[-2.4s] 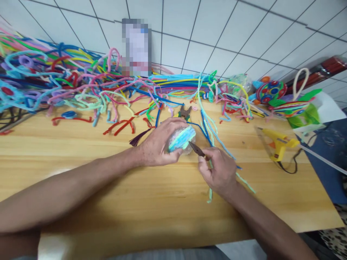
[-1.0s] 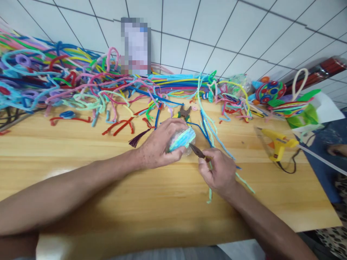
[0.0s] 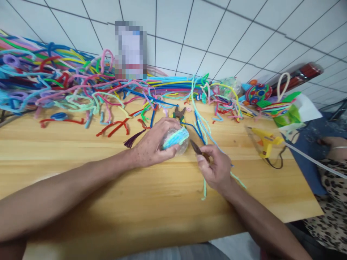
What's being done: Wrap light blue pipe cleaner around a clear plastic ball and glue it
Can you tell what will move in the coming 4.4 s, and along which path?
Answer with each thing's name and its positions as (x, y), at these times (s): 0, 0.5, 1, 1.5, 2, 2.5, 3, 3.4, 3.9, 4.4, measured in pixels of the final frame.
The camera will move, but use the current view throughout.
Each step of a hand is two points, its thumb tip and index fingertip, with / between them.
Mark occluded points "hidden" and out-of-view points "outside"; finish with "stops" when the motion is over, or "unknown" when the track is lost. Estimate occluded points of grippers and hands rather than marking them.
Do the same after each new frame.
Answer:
clear plastic ball wrapped in pipe cleaners: (176, 140) (175, 138) (178, 130) (179, 131) (176, 131) (183, 133) (184, 132) (183, 133) stops
yellow-handled needle-nose pliers: (202, 153) (230, 137) (230, 140) stops
left hand: (176, 146)/(182, 129) (175, 142)/(181, 124) (181, 133)/(184, 114) (178, 138)/(183, 116) (176, 135)/(179, 114) (181, 143)/(186, 119) (181, 143)/(186, 118) (181, 145)/(187, 120) (180, 146)/(186, 119) (180, 135)/(185, 122)
right hand: (200, 153)/(197, 151) (227, 133)/(229, 138) (196, 145)/(197, 136) (188, 151)/(191, 137) (184, 146)/(189, 147) (195, 145)/(195, 147) (186, 150)/(200, 127) (183, 148)/(197, 125) (185, 150)/(197, 127) (194, 145)/(192, 130)

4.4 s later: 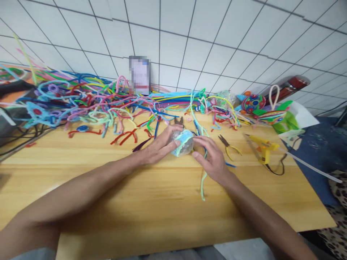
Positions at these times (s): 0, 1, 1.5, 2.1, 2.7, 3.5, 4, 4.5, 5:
right hand: (192, 151)/(191, 138) (188, 138)/(190, 135) (186, 138)/(190, 135) (189, 135)/(191, 134) (186, 136)/(190, 134) (190, 136)/(191, 134) (186, 145)/(187, 134) (190, 137)/(187, 133) (187, 144)/(186, 131)

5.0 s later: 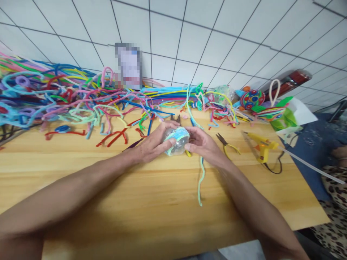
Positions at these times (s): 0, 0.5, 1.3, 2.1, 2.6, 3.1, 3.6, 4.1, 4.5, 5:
yellow hot glue gun: (264, 145) (264, 145) (264, 145) (264, 145) (260, 141) (198, 160) (180, 155) (180, 155) (182, 154) (184, 153)
left hand: (174, 142)/(178, 130) (174, 136)/(178, 127) (179, 162)/(179, 125) (179, 155)/(177, 124) (181, 155)/(180, 124) stops
right hand: (183, 145)/(182, 131) (175, 155)/(180, 124) (174, 154)/(181, 123) (247, 150)/(249, 156) (253, 140)/(257, 145) (214, 159)/(204, 148) (204, 162)/(194, 149) (204, 159)/(196, 149) (205, 159)/(198, 151) (207, 157)/(198, 150)

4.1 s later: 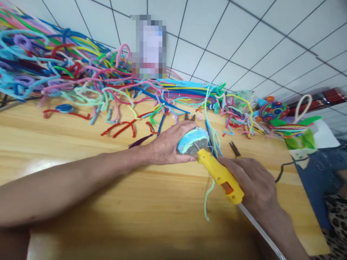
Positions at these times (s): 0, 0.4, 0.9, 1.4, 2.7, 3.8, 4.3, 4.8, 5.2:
yellow hot glue gun: (220, 176) (223, 174) (227, 174) (227, 172) (227, 173) (227, 172) (224, 174) (228, 171) (230, 170)
right hand: (222, 171)/(215, 159) (223, 172)/(218, 161) (227, 170)/(218, 160) (227, 170)/(217, 159) (225, 170)/(218, 163) (223, 169)/(220, 165) (221, 171)/(218, 167) (224, 168)/(223, 166) (224, 168)/(222, 165)

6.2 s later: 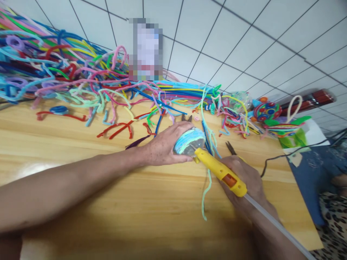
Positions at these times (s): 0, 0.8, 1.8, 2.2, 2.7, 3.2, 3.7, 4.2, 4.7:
yellow hot glue gun: (221, 172) (235, 163) (308, 175) stops
light green pipe cleaner: (209, 176) (209, 176) (209, 176) (209, 176) (209, 176) (216, 178) (256, 183) (233, 164) (232, 158)
dark blue pipe cleaner: (210, 145) (210, 145) (210, 145) (210, 145) (210, 145) (210, 145) (245, 167) (259, 157) (222, 146)
left hand: (191, 161)/(197, 127) (190, 160)/(197, 127) (187, 161)/(191, 123) (186, 155)/(190, 119) (190, 152)/(205, 135) (210, 198)/(214, 201) (211, 199)/(205, 201) (223, 207)/(203, 206) (218, 198)/(201, 200)
right hand: (219, 168)/(216, 168) (229, 164)/(228, 163) unknown

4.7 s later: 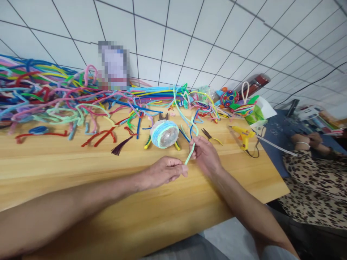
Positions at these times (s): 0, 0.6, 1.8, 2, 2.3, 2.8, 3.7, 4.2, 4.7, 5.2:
light green pipe cleaner: (196, 135) (201, 137) (213, 142) (210, 142) (208, 140) (205, 142) (204, 167) (178, 178) (180, 177) (172, 180)
left hand: (193, 168)/(185, 177) (187, 173)/(179, 186) (190, 178)/(178, 191) (191, 178)/(178, 191) (192, 174)/(179, 188) (191, 173)/(177, 186) (190, 177)/(191, 170) (188, 158)/(181, 171) (188, 158)/(182, 171) (192, 164)/(180, 176)
right hand: (192, 137)/(192, 144) (201, 129)/(201, 133) (224, 118)/(222, 121) (226, 111)/(223, 115) (228, 103)/(227, 108) (222, 105)/(221, 109) (218, 114)/(216, 117) (195, 133)/(188, 141) (227, 128)/(219, 129) (192, 130)/(191, 138)

